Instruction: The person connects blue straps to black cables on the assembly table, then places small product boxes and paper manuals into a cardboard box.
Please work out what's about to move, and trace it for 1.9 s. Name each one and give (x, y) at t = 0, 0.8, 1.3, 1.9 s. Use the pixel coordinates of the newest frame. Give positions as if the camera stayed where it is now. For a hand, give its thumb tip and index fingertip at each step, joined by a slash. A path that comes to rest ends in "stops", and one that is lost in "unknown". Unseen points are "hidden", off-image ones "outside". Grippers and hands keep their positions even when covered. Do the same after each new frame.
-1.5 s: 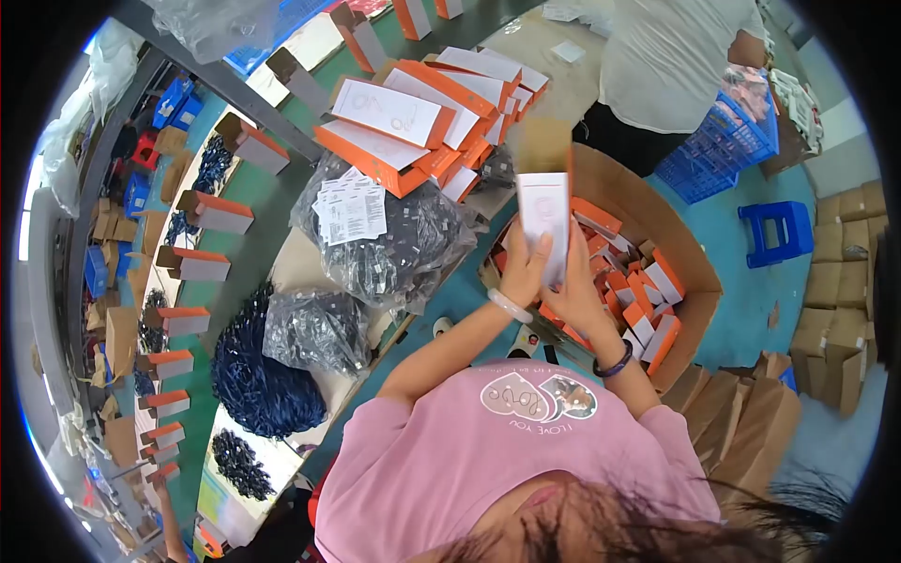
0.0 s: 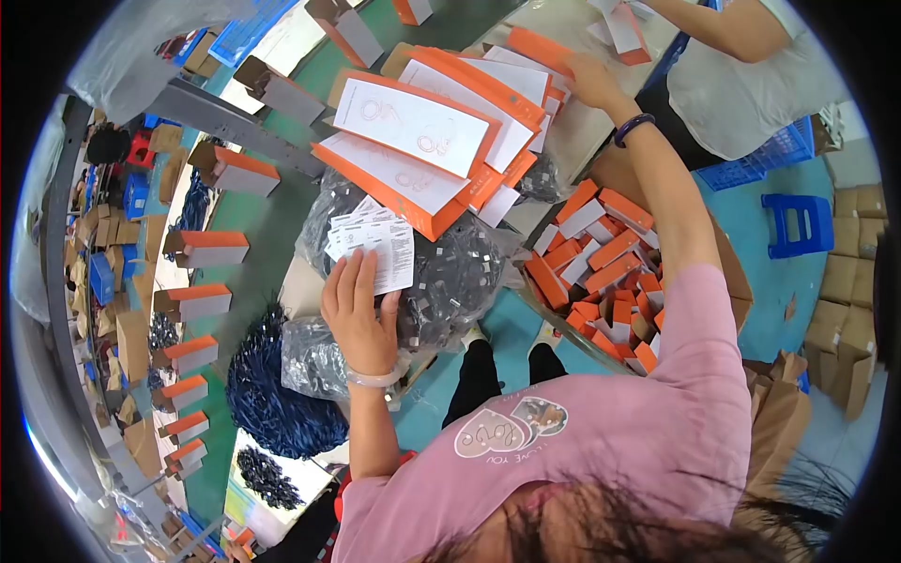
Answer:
orange and white product box: (542, 52) (602, 75) (640, 94) (640, 94)
orange and white product box: hidden (535, 273) (602, 287) (576, 334)
white paper manual: (389, 258) (362, 295) (414, 265) (438, 312)
left hand: (393, 291)/(373, 256) (364, 302)/(357, 283) (399, 287)/(394, 269) (424, 336)/(428, 324)
right hand: (564, 76)/(561, 58) (544, 277)/(552, 263) (598, 309)/(600, 271) (573, 369)/(577, 310)

